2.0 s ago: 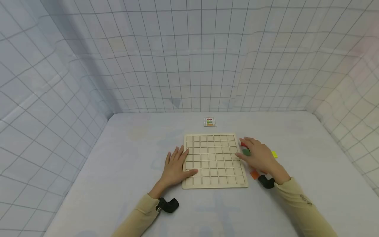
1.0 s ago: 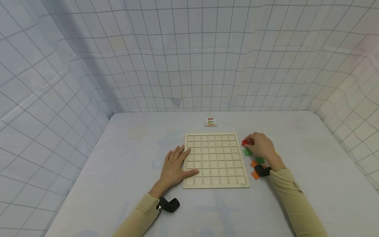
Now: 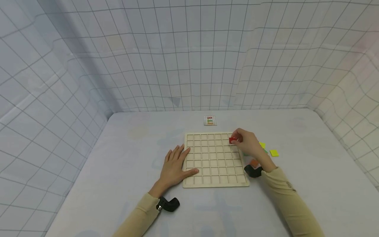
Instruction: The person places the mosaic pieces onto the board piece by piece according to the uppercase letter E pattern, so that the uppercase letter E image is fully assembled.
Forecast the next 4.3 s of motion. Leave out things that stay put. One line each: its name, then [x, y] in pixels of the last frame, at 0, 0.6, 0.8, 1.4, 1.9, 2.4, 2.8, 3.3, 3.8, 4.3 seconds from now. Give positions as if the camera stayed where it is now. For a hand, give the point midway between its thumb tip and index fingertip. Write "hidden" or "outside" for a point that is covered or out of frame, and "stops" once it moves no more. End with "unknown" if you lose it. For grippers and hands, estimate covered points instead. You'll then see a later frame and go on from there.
red square tile: [233, 140] [208, 142] [205, 142] stops
right hand: [226, 140] [203, 142] [199, 141] [200, 142] [209, 147] [242, 140] [248, 142] [247, 143] [246, 145] [247, 142]

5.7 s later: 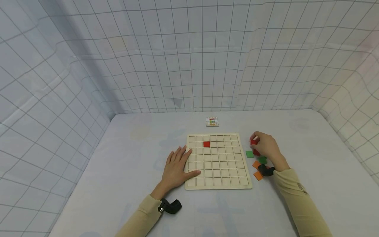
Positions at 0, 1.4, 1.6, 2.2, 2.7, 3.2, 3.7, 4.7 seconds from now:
red square tile: [253, 142] [214, 144] stops
right hand: [245, 143] [208, 143] [209, 143] [212, 146] [240, 149] [254, 152] [254, 153] [249, 151]

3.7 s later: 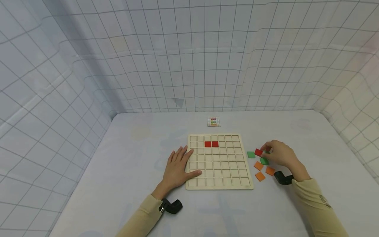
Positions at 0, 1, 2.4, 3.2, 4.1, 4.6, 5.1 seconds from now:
red square tile: [259, 153] [256, 151] [223, 143] stops
right hand: [255, 154] [251, 152] [217, 143] [219, 145] [255, 146] [258, 148] [252, 146]

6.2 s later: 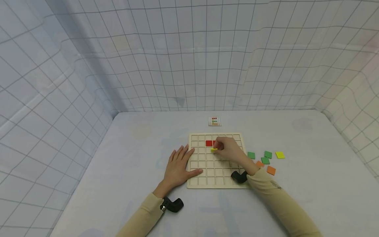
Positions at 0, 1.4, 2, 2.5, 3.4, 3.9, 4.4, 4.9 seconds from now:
green square tile: [251, 155] [251, 155] [251, 155] [252, 155] [253, 149] [234, 154] [212, 159] [210, 157]
right hand: [209, 151] [209, 157] [237, 154] [243, 156] [244, 150] [227, 155] [208, 158] [206, 156]

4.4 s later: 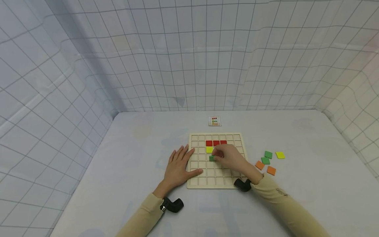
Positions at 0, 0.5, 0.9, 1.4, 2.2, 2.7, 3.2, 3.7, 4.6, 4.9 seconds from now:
green square tile: [268, 155] [268, 155] [268, 155] [268, 155] [269, 155] [268, 153] [258, 152] [256, 151] [221, 155] [217, 157]
right hand: [208, 158] [206, 156] [205, 158] [210, 163] [256, 156] [259, 154] [250, 152] [247, 152] [216, 155] [212, 156]

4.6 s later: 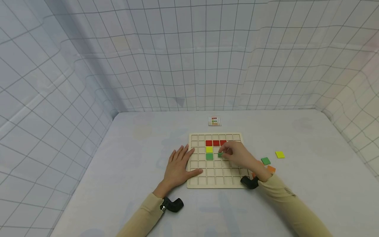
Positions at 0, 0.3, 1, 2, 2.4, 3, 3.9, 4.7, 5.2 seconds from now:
green square tile: [266, 161] [266, 161] [266, 161] [266, 161] [266, 161] [265, 160] [261, 155] [259, 154] [241, 155]
right hand: [215, 155] [212, 155] [212, 156] [227, 161] [251, 159] [261, 161] [254, 156] [251, 155] [234, 157]

